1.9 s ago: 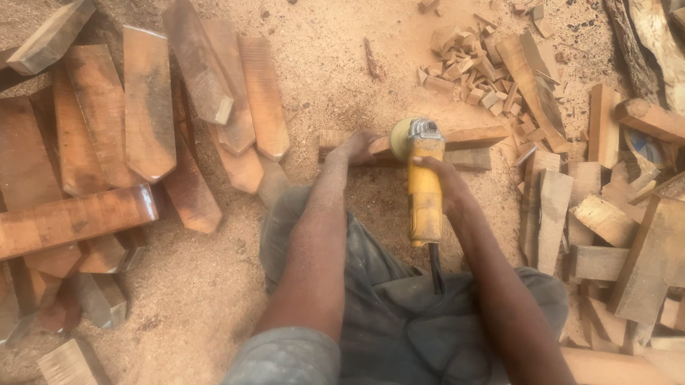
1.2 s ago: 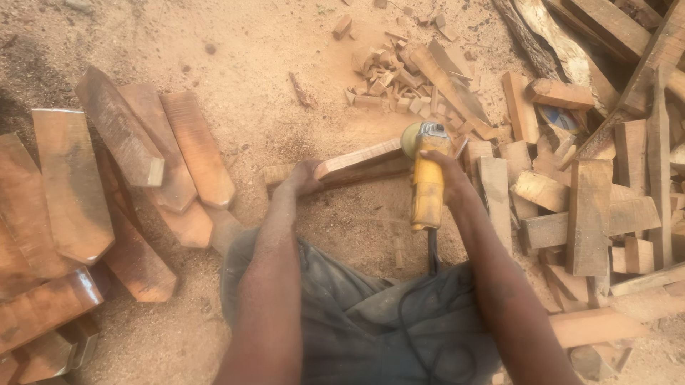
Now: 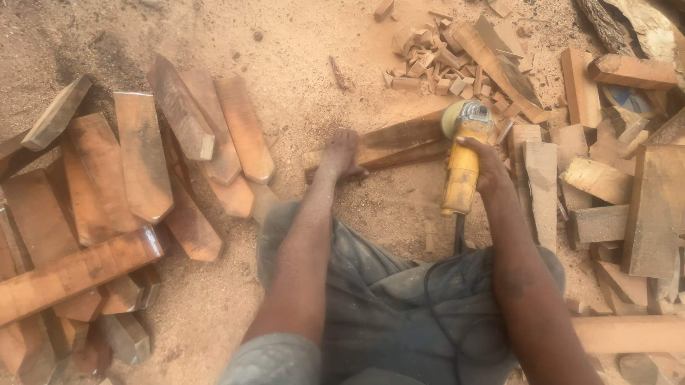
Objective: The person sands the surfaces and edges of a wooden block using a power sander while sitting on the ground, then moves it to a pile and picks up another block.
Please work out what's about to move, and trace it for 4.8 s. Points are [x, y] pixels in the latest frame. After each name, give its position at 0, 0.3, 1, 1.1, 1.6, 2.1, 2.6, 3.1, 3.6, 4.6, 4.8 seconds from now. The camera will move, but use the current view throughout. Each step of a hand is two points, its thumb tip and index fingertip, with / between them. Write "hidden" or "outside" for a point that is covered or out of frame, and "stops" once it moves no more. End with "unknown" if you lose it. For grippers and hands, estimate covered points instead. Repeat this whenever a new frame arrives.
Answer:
yellow power sander: [463, 156] [460, 160] [458, 148] [455, 153] [450, 149] [419, 166] [456, 158] [443, 146] [476, 159] [521, 152] [513, 151]
pointed brown wooden block: [402, 136] [400, 137] [398, 137] [396, 137] [391, 139] [396, 135] [397, 134] [395, 135] [408, 130] [402, 156] [383, 146]
left hand: [369, 176]/[355, 139] [366, 177]/[356, 139] [364, 176]/[355, 142] [363, 176]/[355, 142] [364, 175]/[355, 136] [366, 172]/[357, 137] [366, 172]/[357, 138] [367, 169]/[358, 138] [373, 169]/[364, 134] [396, 173]/[410, 148] [397, 162]/[389, 133]
right hand: [457, 140]/[459, 140] [452, 143]/[456, 145] [449, 128]/[451, 133] [448, 131]/[450, 136] [442, 131]/[441, 135] [406, 154]/[410, 157] [451, 138]/[452, 143] [435, 125]/[435, 130] [476, 138]/[473, 141] [529, 128]/[522, 126] [518, 132]/[514, 132]

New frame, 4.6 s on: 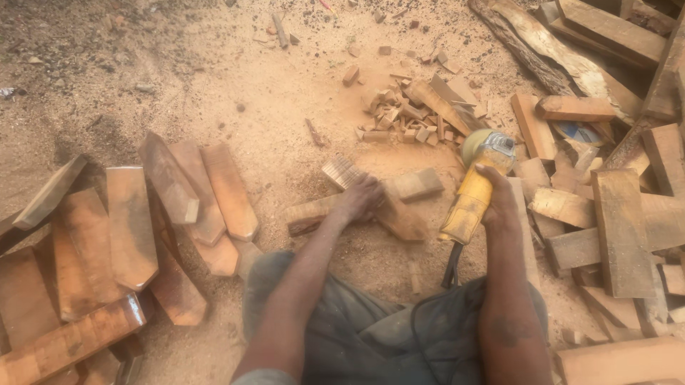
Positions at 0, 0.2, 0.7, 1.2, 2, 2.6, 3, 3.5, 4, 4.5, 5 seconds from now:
yellow power sander: [476, 186] [469, 186] [403, 202] [383, 202] [418, 203] [396, 199] [413, 209] [463, 200] [461, 195] [426, 204] [353, 223]
pointed brown wooden block: [375, 200] [356, 193] [341, 198] [341, 195] [348, 193] [350, 193] [349, 194] [363, 199] [376, 188] stops
left hand: [372, 216]/[381, 192] [371, 206]/[360, 181] [309, 236]/[298, 197] [306, 235]/[302, 195] [311, 229]/[306, 194] [309, 221]/[307, 194] [306, 228]/[306, 195] [341, 217]/[321, 204] [326, 208]/[332, 194] stops
right hand: [478, 165]/[474, 163] [469, 169]/[467, 169] [390, 185]/[395, 186] [370, 189]/[374, 193] [408, 186]/[414, 189] [383, 184]/[386, 188] [403, 192]/[405, 194] [463, 180]/[460, 177] [460, 171]/[459, 173] [416, 186]/[420, 187] [336, 210]/[343, 211]

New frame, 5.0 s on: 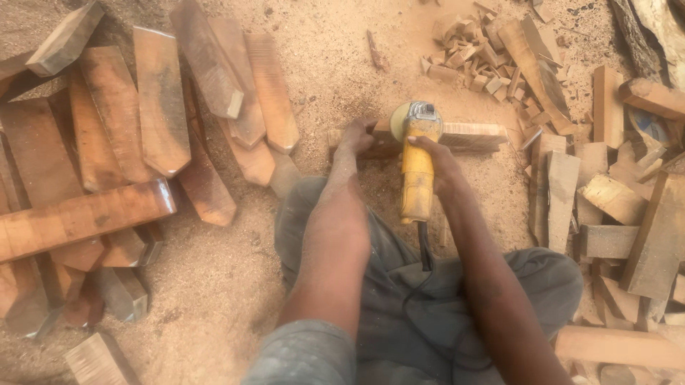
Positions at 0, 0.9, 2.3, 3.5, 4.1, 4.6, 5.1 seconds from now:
yellow power sander: [418, 160] [499, 168] [468, 158] [487, 165] [486, 169] [496, 157] [475, 149]
pointed brown wooden block: [441, 134] [430, 133] [421, 137] [428, 133] [431, 132] [431, 129] [423, 129]
left hand: [379, 142]/[385, 121] [371, 141]/[376, 123] [393, 158]/[384, 128] stops
right hand: [408, 141]/[407, 144] [503, 143]/[491, 147] [462, 139]/[457, 143] [488, 145]/[479, 149] [490, 148]/[482, 152] [499, 134]/[490, 137] [477, 126]/[470, 133]

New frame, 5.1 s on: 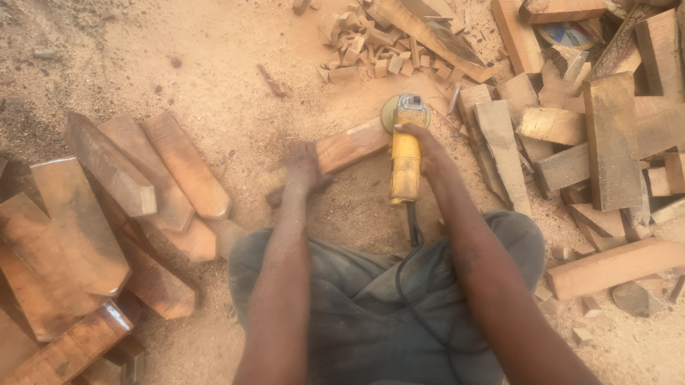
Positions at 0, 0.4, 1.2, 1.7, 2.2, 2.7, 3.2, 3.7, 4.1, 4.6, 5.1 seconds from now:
yellow power sander: [406, 148] [423, 162] [465, 144] [434, 152] [386, 174] [418, 161] [416, 174] [392, 183] [404, 178] [413, 164] [433, 187]
pointed brown wooden block: [353, 144] [362, 147] [357, 161] [353, 154] [348, 157] [347, 157] [346, 158] [345, 156] [343, 158] [348, 158] [352, 150]
left hand: [337, 181]/[314, 149] [348, 179]/[319, 146] [336, 165]/[354, 124] [364, 150]/[337, 134] [294, 146]/[303, 166] [294, 145]/[304, 165] [296, 145]/[305, 165] [293, 146]/[303, 164] [289, 149]/[300, 167] [292, 147]/[300, 168] [300, 134]/[295, 143]
right hand: [396, 128]/[396, 132] [417, 141]/[416, 143] [467, 121]/[462, 120] [426, 132]/[426, 131] [369, 160]/[370, 160] [409, 143]/[410, 142] [405, 158]/[407, 159] [377, 172]/[382, 172] [391, 165]/[394, 166] [402, 146]/[402, 150] [425, 165]/[424, 166]

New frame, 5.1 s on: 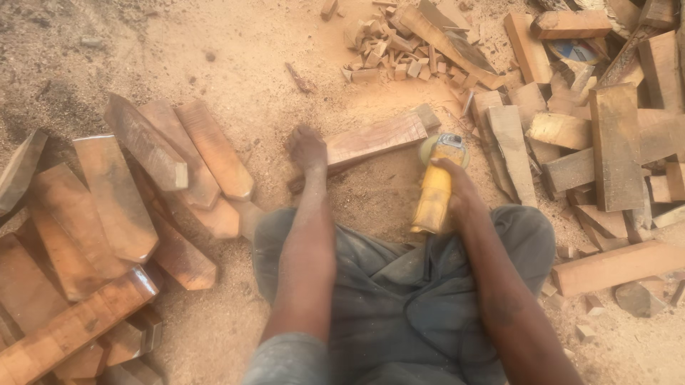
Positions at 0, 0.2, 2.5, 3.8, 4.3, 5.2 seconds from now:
yellow power sander: [438, 182] [472, 166] [474, 204] [436, 168] [356, 178] [432, 166]
pointed brown wooden block: [364, 141] [371, 145] outside hidden hidden hidden
reddish wooden block with white-painted end: [77, 324] [77, 324] [138, 257] [367, 147] [368, 146] [359, 147]
left hand: [315, 124]/[310, 134] [381, 164]/[370, 125] [166, 273]/[122, 224] [322, 170]/[329, 156] [321, 168]/[328, 153] [311, 167]/[320, 156]
right hand: [432, 159]/[431, 162] [466, 149]/[462, 147] [506, 175]/[484, 169] [427, 148]/[428, 150] [337, 163]/[344, 168] [422, 146]/[424, 149]

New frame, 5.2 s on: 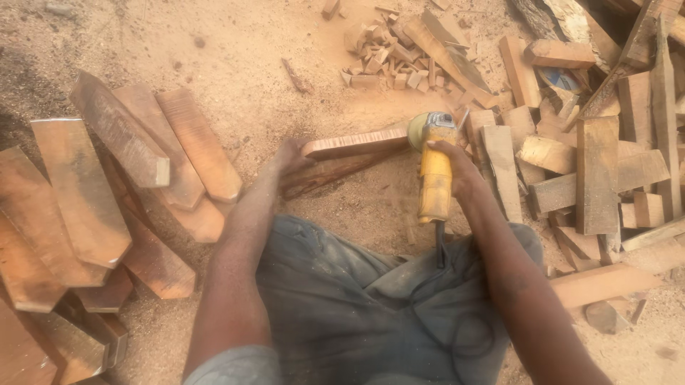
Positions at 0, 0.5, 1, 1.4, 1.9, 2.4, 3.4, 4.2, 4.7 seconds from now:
yellow power sander: [437, 166] [473, 160] [447, 152] [400, 152] [420, 139] [423, 138] [397, 150] [437, 157] [488, 135]
reddish wooden block with white-painted end: [366, 143] [381, 136] [366, 140] [360, 141] [358, 139] [360, 138] [366, 136] [370, 140] [366, 153]
left hand: [312, 164]/[321, 152] [320, 160]/[326, 154] [351, 185]/[332, 141] [339, 180]/[329, 150] [336, 177]/[327, 148] [335, 175]/[326, 146] [340, 174]/[332, 148] [352, 180]/[329, 146] [377, 167]/[357, 151]
right hand: [428, 145]/[427, 149] [479, 135]/[468, 138] [439, 136]/[439, 135] [387, 139]/[388, 144] [411, 121]/[409, 127] [412, 120]/[410, 126] [386, 137]/[387, 140] [434, 137]/[429, 140] [491, 114]/[486, 113]

